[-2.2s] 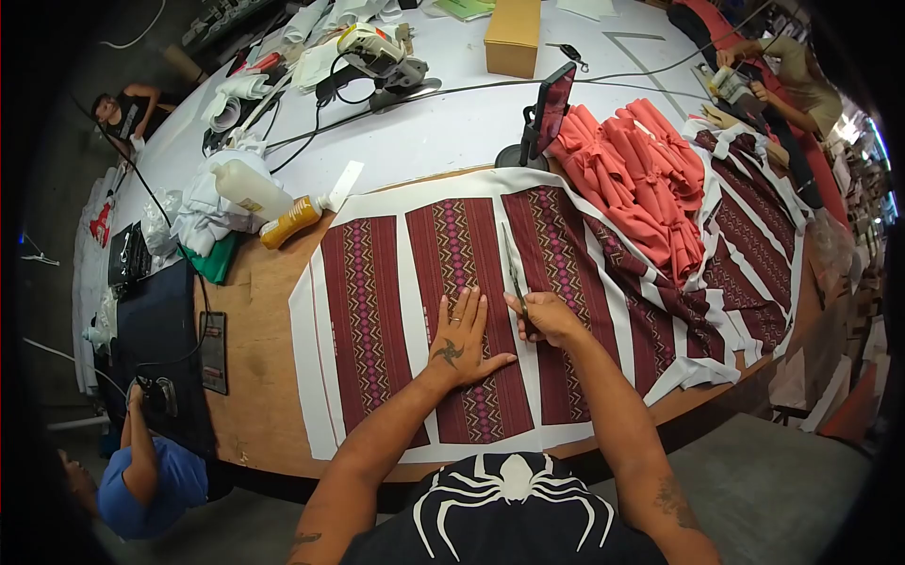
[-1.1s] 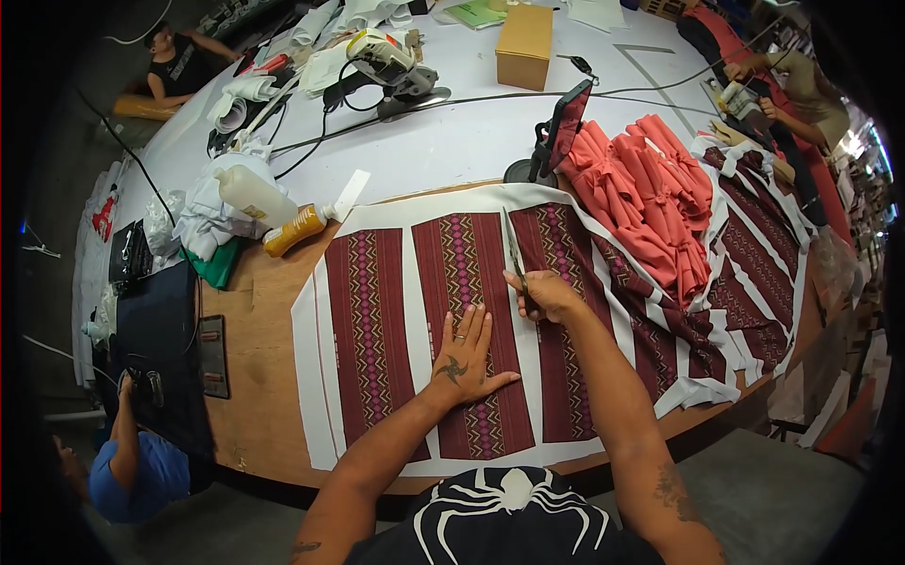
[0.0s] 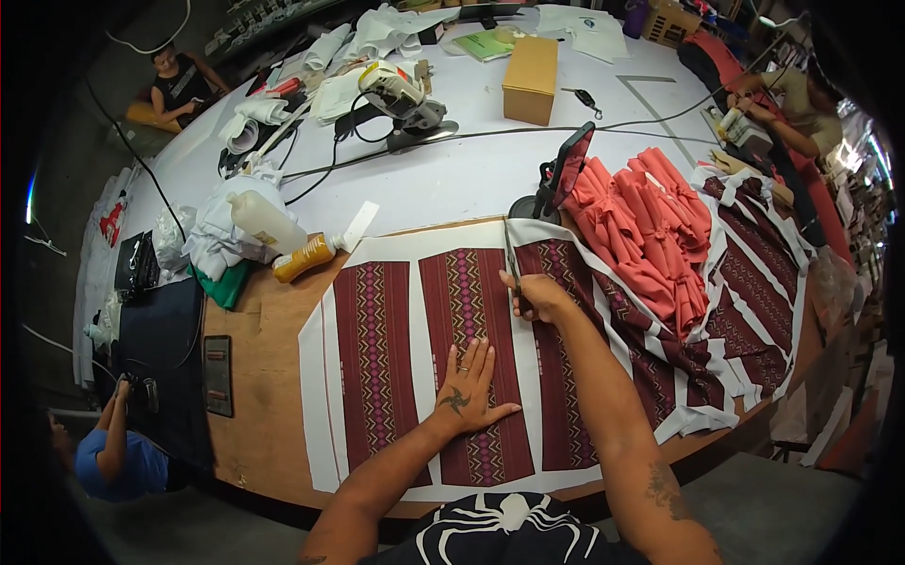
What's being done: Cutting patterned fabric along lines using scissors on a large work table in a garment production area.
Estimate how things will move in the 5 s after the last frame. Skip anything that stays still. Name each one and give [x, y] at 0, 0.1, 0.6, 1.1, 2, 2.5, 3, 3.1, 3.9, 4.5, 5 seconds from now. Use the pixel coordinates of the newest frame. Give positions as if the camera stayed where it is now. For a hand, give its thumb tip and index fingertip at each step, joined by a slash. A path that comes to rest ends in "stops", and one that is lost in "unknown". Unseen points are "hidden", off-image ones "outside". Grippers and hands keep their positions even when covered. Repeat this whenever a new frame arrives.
large metal scissors: [515, 274] [520, 270] [575, 451] [565, 447] [547, 434] [639, 424] [658, 381] [667, 382] [668, 386] [668, 385] [690, 374]
right hand: [502, 271]/[515, 294] [506, 272]/[517, 294] [562, 473]/[570, 479] [557, 469]/[572, 472] [556, 469]/[567, 466] [639, 434]/[649, 427] [661, 405]/[672, 394] [666, 406]/[679, 392] [665, 417]/[682, 405] [667, 417]/[684, 403] [682, 398]/[704, 384]

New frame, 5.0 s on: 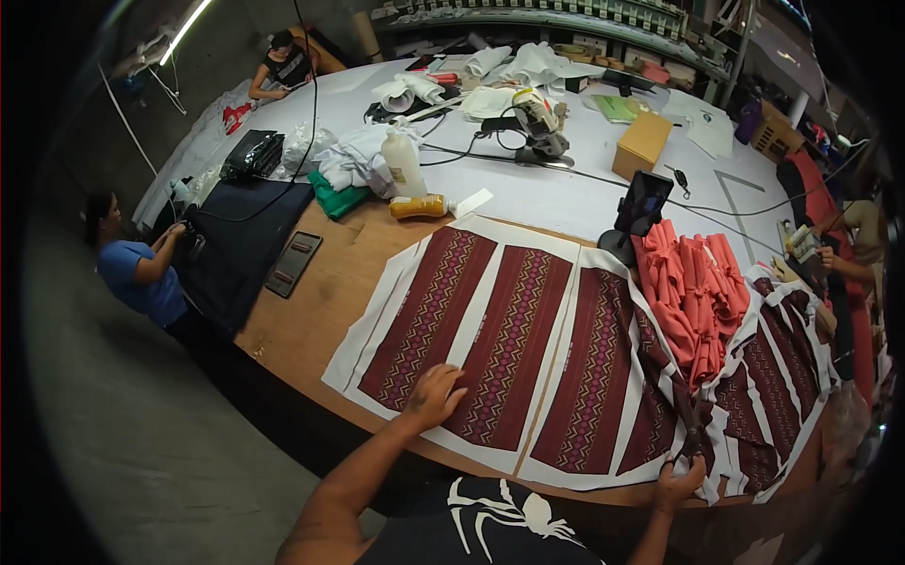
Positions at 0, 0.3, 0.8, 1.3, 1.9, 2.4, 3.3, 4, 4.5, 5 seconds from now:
large metal scissors: [689, 441] [608, 458] [560, 474] [527, 448] [543, 434] [544, 438] [553, 442] [540, 438] [535, 429] [554, 434]
white fabric with maroon patterned panels: [470, 331] [470, 331] [469, 333] [479, 338] [479, 338] [479, 338] [479, 338] [490, 342] [484, 336] [476, 338]
small amber bottle with white cap: [420, 206] [420, 206] [420, 206] [420, 206] [420, 206] [416, 211] [378, 191] stops
left hand: [463, 390]/[461, 373] [506, 449]/[502, 417] [512, 427]/[507, 422] [405, 306]/[400, 296] [435, 239]/[431, 230] [446, 228]/[439, 203] [397, 206]/[372, 195] [444, 264]/[448, 260] [423, 317]/[423, 294] [379, 404]/[381, 398]
right hand: [673, 462]/[697, 455] [590, 468]/[609, 460] [544, 490]/[555, 491] [504, 476]/[519, 481] [525, 464]/[537, 465] [526, 468]/[539, 467] [530, 470]/[540, 477] [523, 471]/[535, 471] [523, 465]/[534, 469] [551, 474]/[565, 471]

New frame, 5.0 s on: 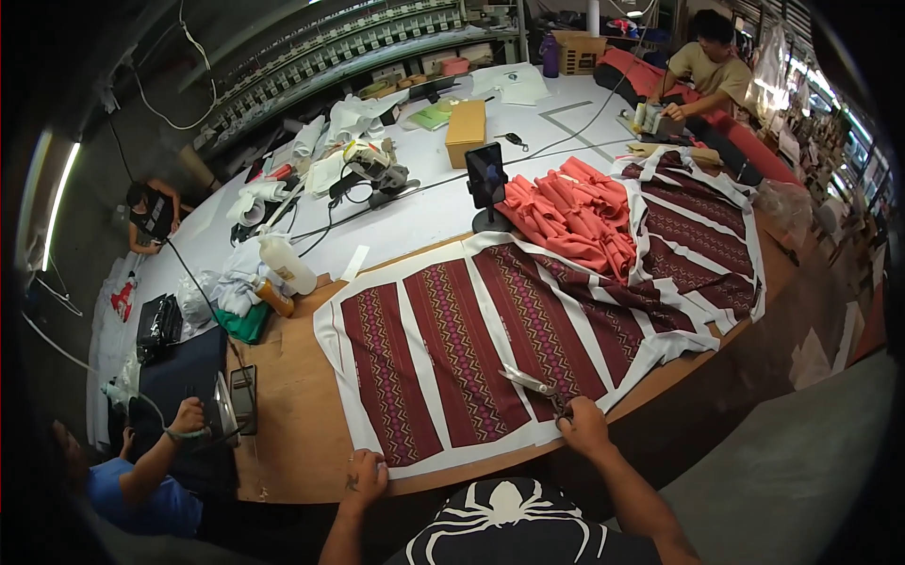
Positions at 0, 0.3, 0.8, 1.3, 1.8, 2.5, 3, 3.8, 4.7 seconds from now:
large metal scissors: [539, 388] [582, 377] [489, 431] [508, 446] [578, 457] [538, 458] [517, 488] [541, 491] [532, 463]
left hand: [383, 464]/[381, 458] [379, 455]/[366, 451] [357, 465]/[351, 464] [352, 475]/[338, 467] [505, 422]/[486, 388] [429, 442]/[409, 415] [431, 444]/[414, 418] [375, 463]/[356, 443] [442, 447]/[428, 419]
right hand: [563, 419]/[571, 409] [600, 407]/[607, 398] [529, 443]/[521, 425] [545, 465]/[543, 444] [574, 481]/[583, 486] [543, 479]/[554, 485] [520, 519]/[529, 523] [546, 521]/[557, 524] [533, 492]/[542, 497]

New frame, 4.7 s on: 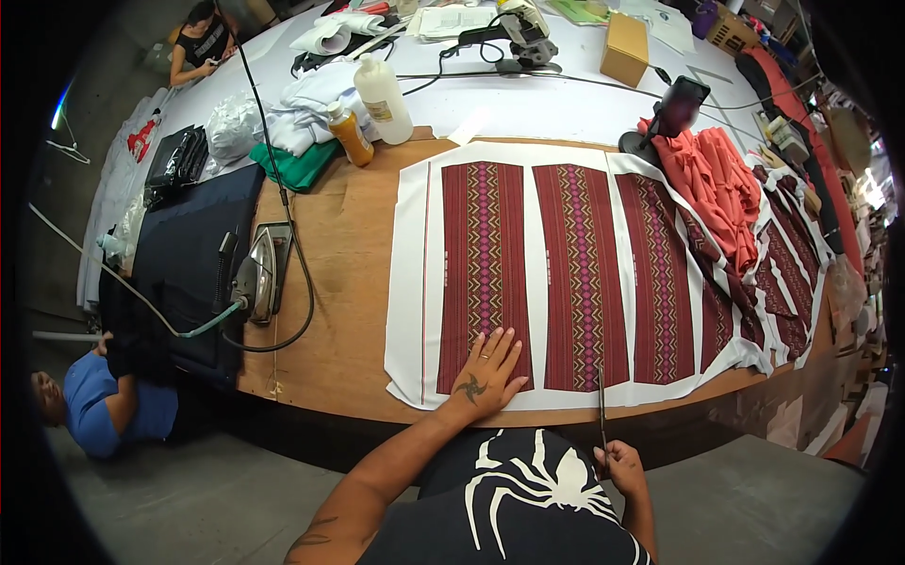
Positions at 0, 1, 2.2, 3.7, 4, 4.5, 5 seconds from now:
large metal scissors: [602, 418] [606, 426] [607, 432] [657, 345] stops
white fabric with maroon patterned panels: [534, 274] [534, 274] [534, 274] [525, 277] [525, 277] [519, 275] [512, 271]
left hand: [523, 379]/[518, 343] [496, 394]/[492, 364] [434, 388]/[422, 367] [432, 215]/[429, 204] [467, 166]/[462, 160] [476, 170]/[471, 159] [476, 166]/[470, 159]
right hand: [596, 450]/[600, 457] [609, 465]/[608, 466] [608, 472]/[612, 466] [648, 379]/[657, 379] [566, 396]/[573, 396] [560, 405]/[567, 405] [633, 379]/[636, 380]

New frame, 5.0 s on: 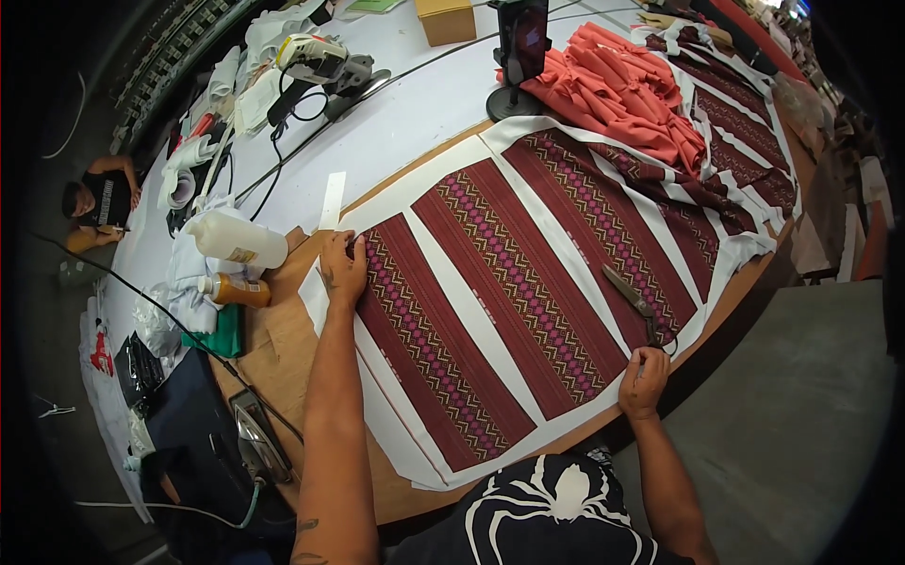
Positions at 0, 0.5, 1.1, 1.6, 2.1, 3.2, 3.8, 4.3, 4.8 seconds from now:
white fabric with maroon patterned panels: [461, 308] [458, 311] [480, 314] [466, 313] stops
left hand: [361, 239]/[352, 235] [358, 242]/[347, 236] [434, 302]/[420, 283] [511, 416]/[474, 393] [514, 417]/[473, 398] [509, 410]/[471, 393] [505, 418]/[465, 402] [512, 414]/[470, 399] [504, 415]/[482, 405]
right hand: [635, 353]/[638, 352] [632, 357]/[635, 354] [627, 353]/[631, 352] [653, 347]/[658, 345] [721, 251]/[730, 242] [726, 255]/[734, 248] [723, 250]/[730, 245] [726, 252]/[733, 249] [658, 322]/[665, 314]

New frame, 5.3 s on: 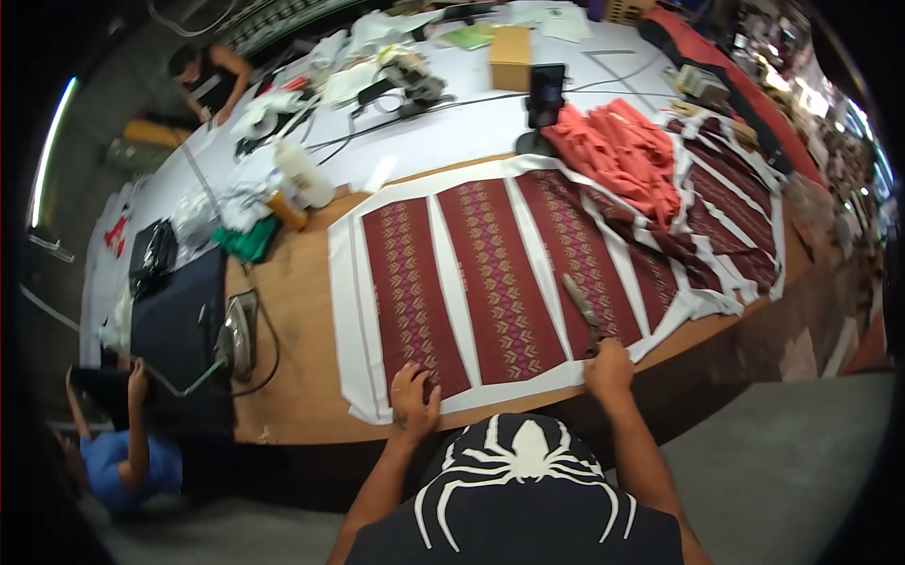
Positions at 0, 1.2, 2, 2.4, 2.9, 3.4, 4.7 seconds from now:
large metal scissors: [585, 314] [595, 349] [549, 430] [539, 446] [527, 443] [494, 441] [489, 435]
left hand: [436, 389]/[426, 373] [442, 382]/[431, 364] [435, 390]/[423, 364] [433, 390]/[422, 369] [431, 389]/[424, 371] [453, 398]/[445, 369] [367, 427]/[356, 412]
right hand: [595, 359]/[602, 351] [586, 364]/[594, 374] [565, 463]/[582, 470] [560, 468]/[566, 483] [550, 457]/[549, 477] [499, 475]/[511, 482] [502, 465]/[511, 475]

